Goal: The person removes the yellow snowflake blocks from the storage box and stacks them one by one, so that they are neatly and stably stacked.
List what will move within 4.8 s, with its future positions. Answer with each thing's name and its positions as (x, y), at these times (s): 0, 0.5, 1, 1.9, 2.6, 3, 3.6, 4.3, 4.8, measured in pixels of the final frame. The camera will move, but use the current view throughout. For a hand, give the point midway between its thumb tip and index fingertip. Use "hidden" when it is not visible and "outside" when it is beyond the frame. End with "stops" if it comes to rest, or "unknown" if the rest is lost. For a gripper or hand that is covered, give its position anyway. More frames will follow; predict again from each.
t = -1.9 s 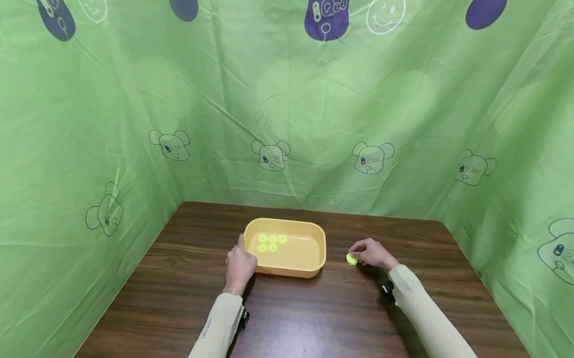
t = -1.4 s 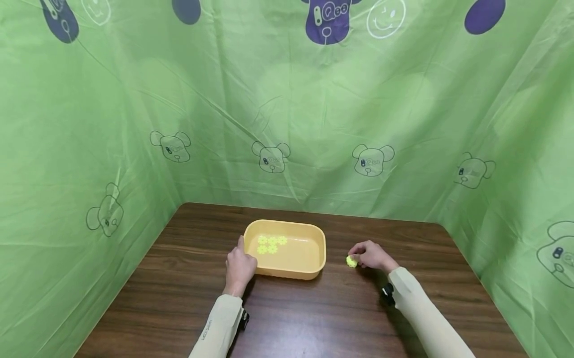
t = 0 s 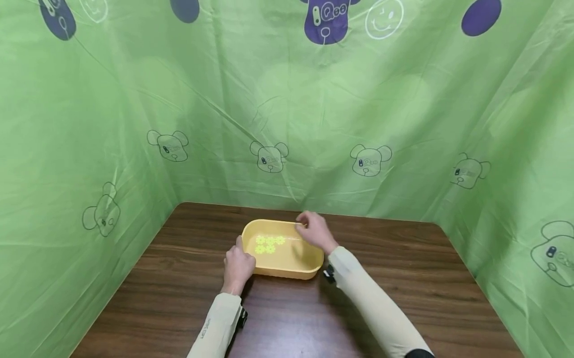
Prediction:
yellow snowflake block: (270, 250) (269, 251) (272, 250) (272, 250) (297, 231) (336, 231) (350, 257) stops
right hand: (295, 225) (272, 253) (274, 254) (274, 255) (299, 231) (335, 229) (350, 255) stops

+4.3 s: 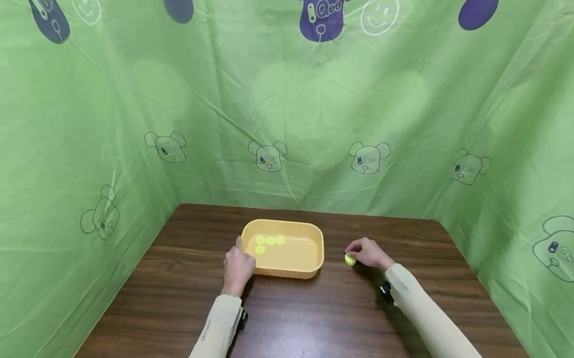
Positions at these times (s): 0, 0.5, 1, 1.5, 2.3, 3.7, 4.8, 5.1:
yellow snowflake block: (280, 240) (280, 240) (280, 240) (280, 240) (277, 238) (277, 244) (329, 225) (345, 241)
right hand: (347, 256) (347, 257) (344, 247) (308, 227) (277, 237) (281, 247) (327, 223) (345, 240)

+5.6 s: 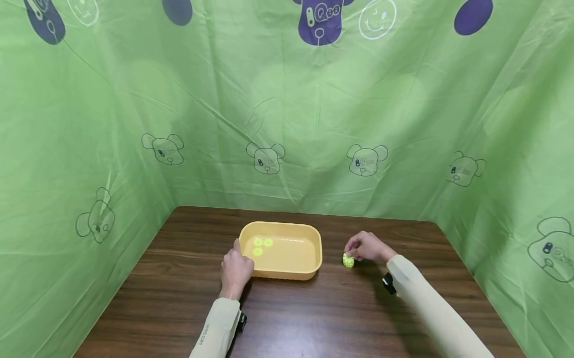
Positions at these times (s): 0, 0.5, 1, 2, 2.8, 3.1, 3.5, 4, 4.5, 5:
yellow snowflake block: (257, 252) (257, 252) (257, 252) (257, 252) (256, 251) (257, 251) (259, 253) (263, 253) (309, 221) (343, 245)
right hand: (346, 257) (346, 257) (346, 259) (319, 233) (257, 256) (259, 256) (262, 256) (264, 252) (310, 221) (342, 241)

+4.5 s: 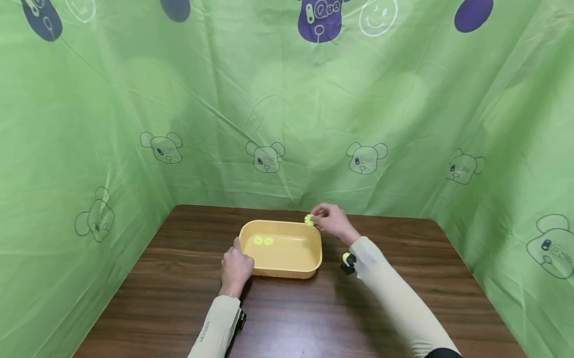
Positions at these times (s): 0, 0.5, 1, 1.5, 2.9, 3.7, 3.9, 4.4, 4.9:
yellow snowflake block: (309, 220) (343, 243) (348, 256) stops
right hand: (310, 219) (342, 240) (348, 253) (347, 255) (346, 244) (271, 243) (266, 244) (267, 249) (269, 254)

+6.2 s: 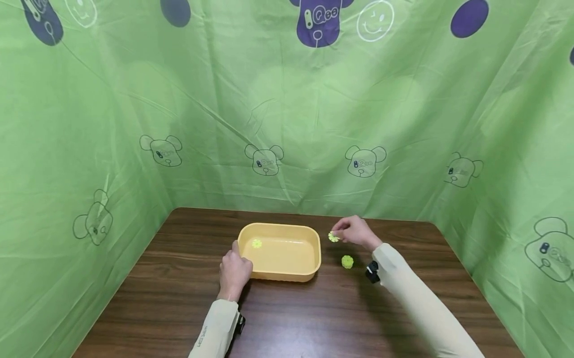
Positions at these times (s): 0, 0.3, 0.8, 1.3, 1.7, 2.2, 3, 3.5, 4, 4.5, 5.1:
yellow snowflake block: (334, 237) (345, 252) (348, 259) stops
yellow snowflake block: (257, 244) (257, 244) (257, 244) (257, 244) (257, 244) (257, 244) (257, 244) (257, 244) (257, 244) (266, 251) (280, 256)
right hand: (332, 236) (345, 251) (347, 257) (344, 258) (341, 265) (341, 265) (336, 260) (311, 224) (255, 250) (269, 262) (280, 258)

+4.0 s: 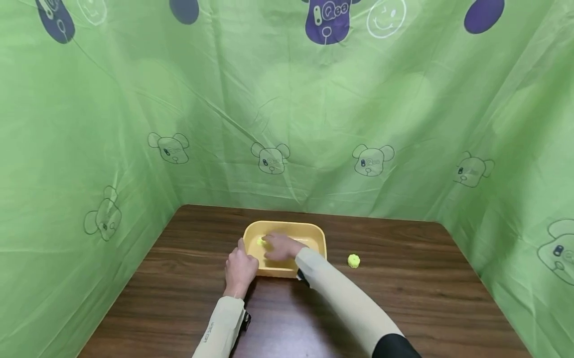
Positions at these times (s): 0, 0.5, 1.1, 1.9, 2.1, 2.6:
yellow snowflake block: (262, 241) (272, 250) (286, 254) (325, 229) (343, 239) (355, 257)
right hand: (261, 248) (275, 260) (286, 256) (324, 229) (343, 237) (354, 256)

